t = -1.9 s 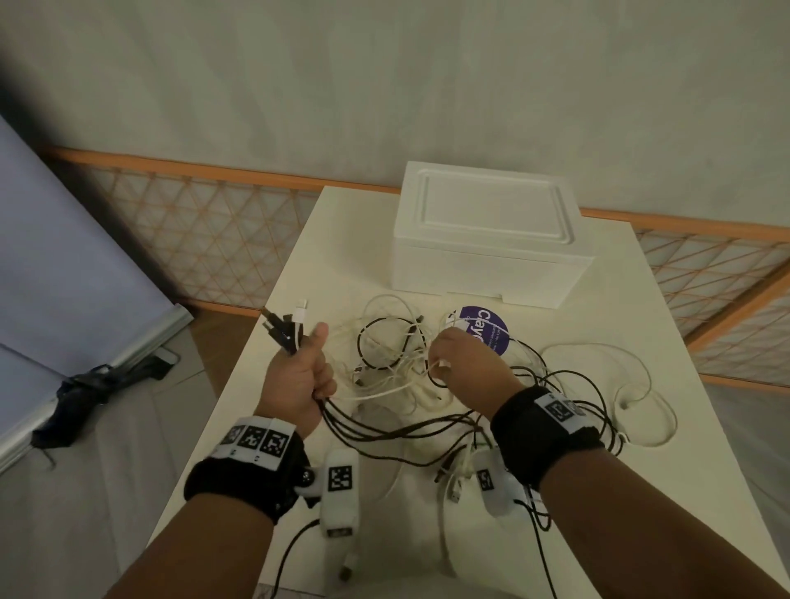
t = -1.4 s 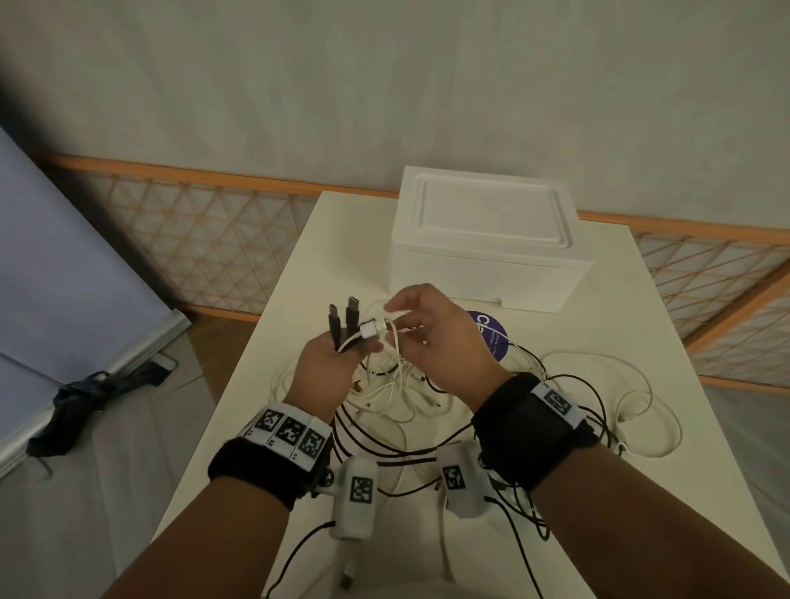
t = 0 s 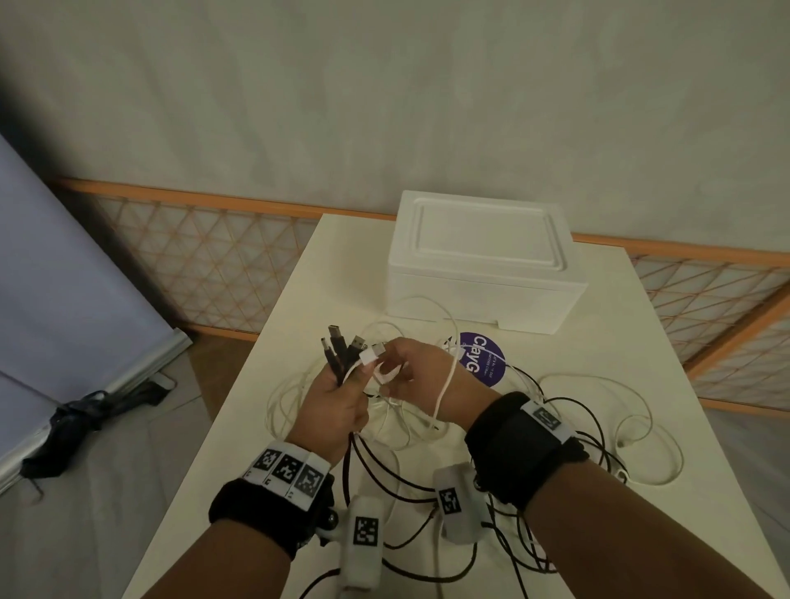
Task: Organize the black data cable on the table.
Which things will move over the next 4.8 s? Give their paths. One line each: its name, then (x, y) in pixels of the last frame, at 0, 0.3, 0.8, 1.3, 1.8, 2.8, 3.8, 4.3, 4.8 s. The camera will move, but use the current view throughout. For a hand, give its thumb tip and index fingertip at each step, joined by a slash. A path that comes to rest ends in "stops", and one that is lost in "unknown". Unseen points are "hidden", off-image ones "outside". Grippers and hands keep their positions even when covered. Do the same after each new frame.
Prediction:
bundle of mostly black USB cables: (360, 451) (367, 457) (345, 475) (354, 430) (349, 440) (329, 485) (398, 418) (394, 429) (392, 431)
tangle of white data cables: (397, 414) (401, 420) (396, 398) (401, 388) stops
left hand: (370, 359)/(375, 351) (391, 376)/(389, 358) (351, 386)/(341, 403) (335, 330)/(343, 384) (317, 348)/(313, 399) (310, 391)/(310, 411) (400, 364)/(410, 367) (377, 351)/(388, 355) (372, 357)/(384, 359)
right hand: (379, 385)/(374, 369) (396, 357)/(383, 362) (518, 324)/(510, 325) (333, 457)/(355, 353) (352, 455)/(355, 454) (438, 401)/(443, 398) (445, 448)/(490, 448) (439, 411)/(426, 413) (464, 436)/(461, 432)

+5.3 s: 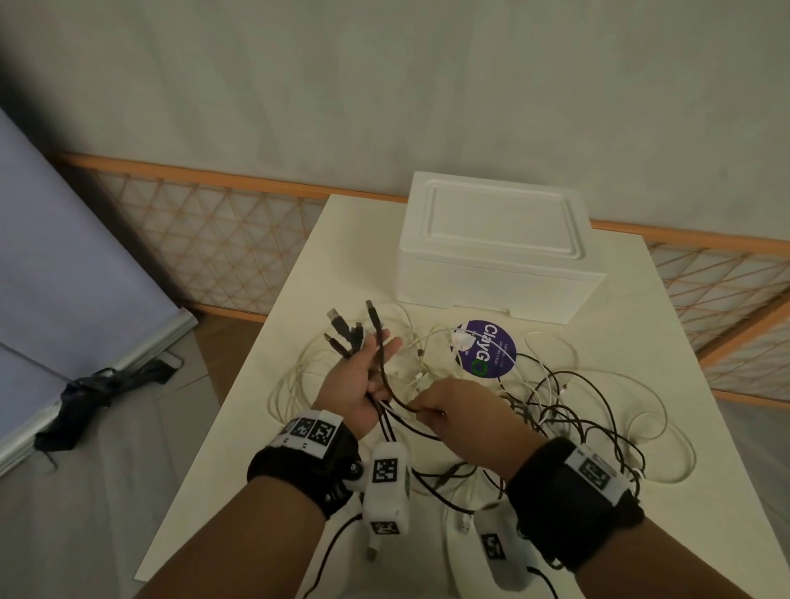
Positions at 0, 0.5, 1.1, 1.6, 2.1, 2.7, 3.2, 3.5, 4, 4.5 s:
bundle of mostly black USB cables: (395, 414) (391, 413) (371, 416) (415, 440) (417, 414) (469, 367) (469, 385) (487, 399) (458, 337) (506, 344)
left hand: (375, 337)/(393, 338) (375, 331)/(380, 351) (326, 335)/(329, 344) (446, 367)/(451, 367) (426, 328)/(416, 301) (500, 289)/(512, 297) (475, 335)/(493, 301) (523, 351)/(520, 341) (481, 255)/(483, 262) (579, 266)/(561, 267)
right hand: (416, 408)/(403, 401) (422, 427)/(417, 425) (460, 383)/(460, 395) (442, 346)/(440, 310) (525, 368)/(510, 369) (481, 392)/(482, 393) (504, 346)/(505, 352) (500, 323)/(511, 312) (543, 385)/(532, 379) (526, 371)/(520, 363)

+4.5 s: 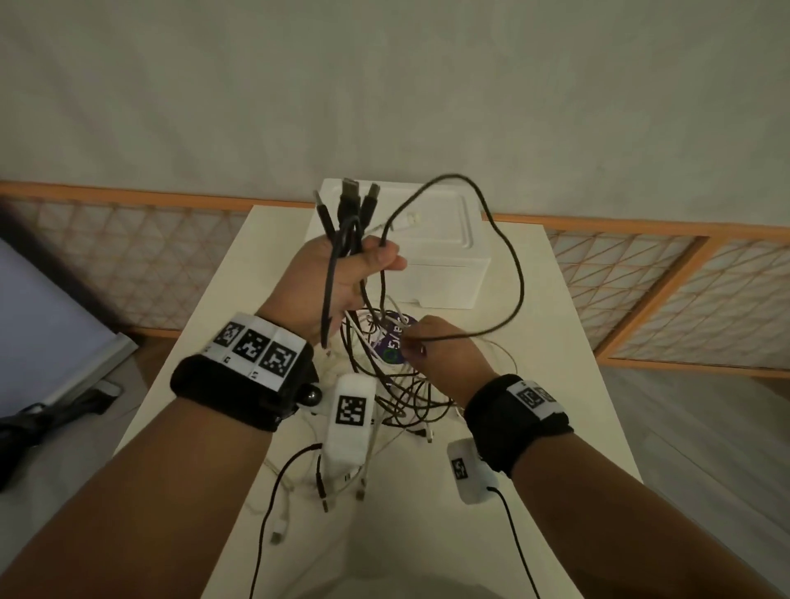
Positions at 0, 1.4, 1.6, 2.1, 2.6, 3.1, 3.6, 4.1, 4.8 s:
bundle of mostly black USB cables: (368, 324) (376, 346) (369, 332) (365, 307) (358, 321) (335, 318) (325, 283) (298, 304) (311, 331)
left hand: (393, 247)/(389, 250) (412, 302)/(416, 288) (397, 269)/(399, 270) (384, 227)/(380, 226) (389, 263)/(397, 260) (353, 242)/(359, 244) (342, 186)/(341, 184) (284, 214)/(289, 208) (336, 244)/(316, 267)
right hand: (404, 349)/(401, 343) (392, 244)/(392, 246) (407, 256)/(404, 264) (403, 335)/(414, 346) (371, 307)/(374, 302) (385, 314)/(392, 328) (409, 313)/(412, 322) (437, 298)/(441, 309) (350, 242)/(357, 240)

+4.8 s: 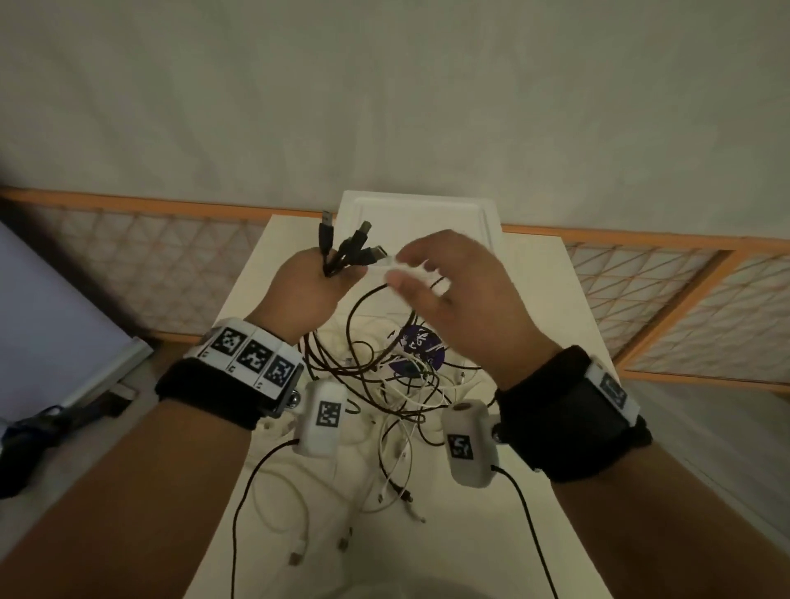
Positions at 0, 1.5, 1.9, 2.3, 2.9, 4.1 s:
bundle of mostly black USB cables: (343, 352) (289, 355) (306, 369) (302, 374) (264, 243) (254, 288)
left hand: (366, 263)/(346, 286) (226, 241)/(224, 276) (332, 305)/(338, 298) (332, 326)/(331, 351) (228, 218)/(230, 247) (225, 255)/(227, 265)
right hand: (389, 267)/(393, 263) (365, 383)/(372, 385) (324, 324)/(328, 330) (329, 345)/(331, 332) (401, 420)/(401, 395) (440, 308)/(458, 326)

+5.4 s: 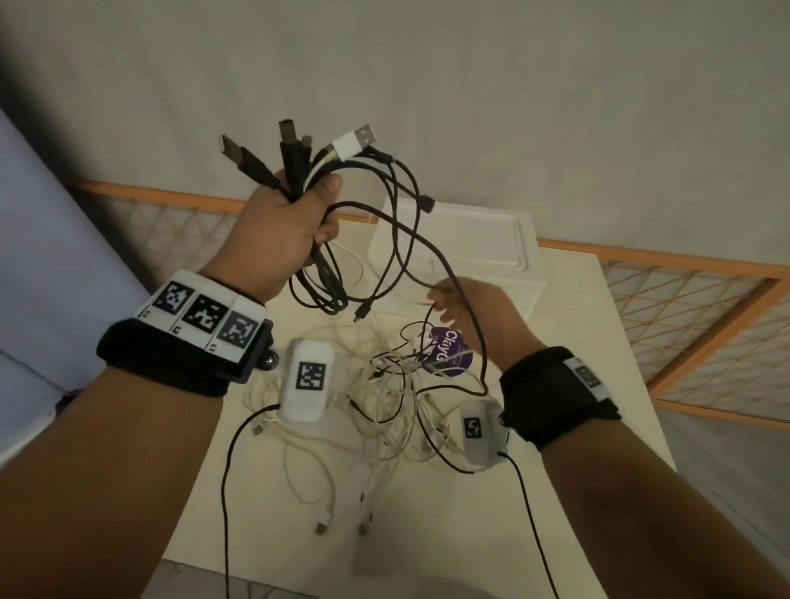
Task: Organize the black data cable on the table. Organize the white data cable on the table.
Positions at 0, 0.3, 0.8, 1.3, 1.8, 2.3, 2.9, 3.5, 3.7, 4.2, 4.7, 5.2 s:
bundle of mostly black USB cables: (333, 235) (340, 241) (346, 259) (339, 271) (344, 334) (356, 290) (366, 307) (366, 390) (378, 420) (375, 418) (325, 577) (316, 509)
tangle of white data cables: (377, 401) (377, 401) (377, 401) (377, 401) (377, 401) (377, 401) (377, 401) (377, 401) (377, 401) (377, 401) (364, 404) (349, 384)
left hand: (332, 172)/(323, 200) (338, 185)/(328, 219) (335, 208)/(333, 235) (331, 229)/(330, 247) (348, 225)/(341, 245) (300, 120)/(308, 177) (208, 219)/(224, 251) (277, 301)/(275, 324) (335, 338)/(320, 349) (323, 354)/(329, 361) (243, 486)/(245, 510) (294, 432)/(278, 438)
right hand: (437, 291)/(428, 299) (538, 191)/(524, 195) (630, 206)/(610, 200) (672, 221)/(639, 225) (580, 316)/(586, 293) (416, 327)/(412, 324) (547, 342)/(569, 350) (691, 385)/(731, 393) (589, 405)/(597, 349) (388, 440)/(413, 431) (398, 495)/(394, 492) (327, 428)/(339, 434)

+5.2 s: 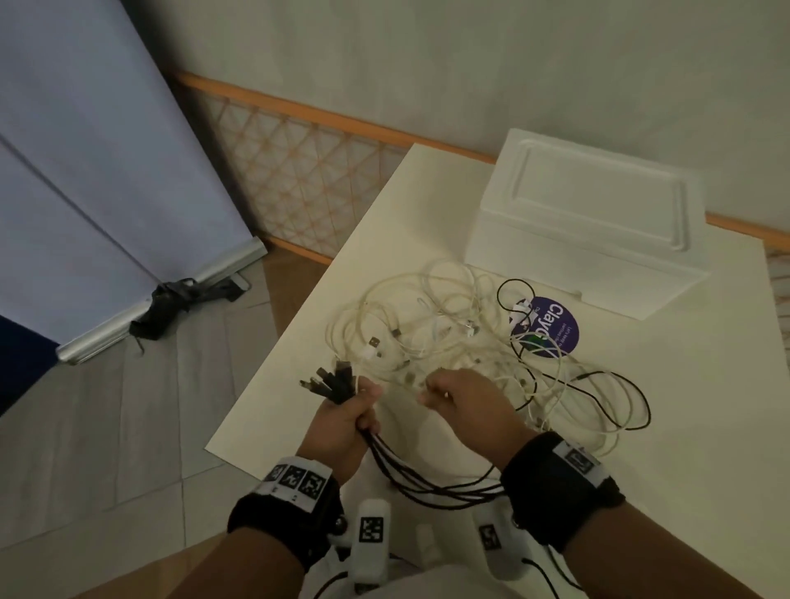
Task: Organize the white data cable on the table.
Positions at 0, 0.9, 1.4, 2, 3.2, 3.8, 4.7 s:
bundle of mostly black USB cables: (397, 475) (435, 433) (389, 422) (419, 439) (430, 445) (413, 453) (397, 439)
tangle of white data cables: (438, 346) (469, 317) (457, 336) (458, 359) (466, 339) (445, 357) (461, 390)
left hand: (381, 390)/(365, 393) (437, 354)/(449, 358) (358, 353)/(356, 366) (445, 350)/(436, 356) (445, 384)/(435, 368) (415, 396)/(417, 373) (399, 338)/(387, 396)
right hand: (416, 394)/(429, 403) (433, 343)/(433, 362) (461, 401)/(468, 406) (480, 365)/(479, 361) (492, 364)/(473, 357) (447, 384)/(447, 360) (388, 438)/(412, 373)

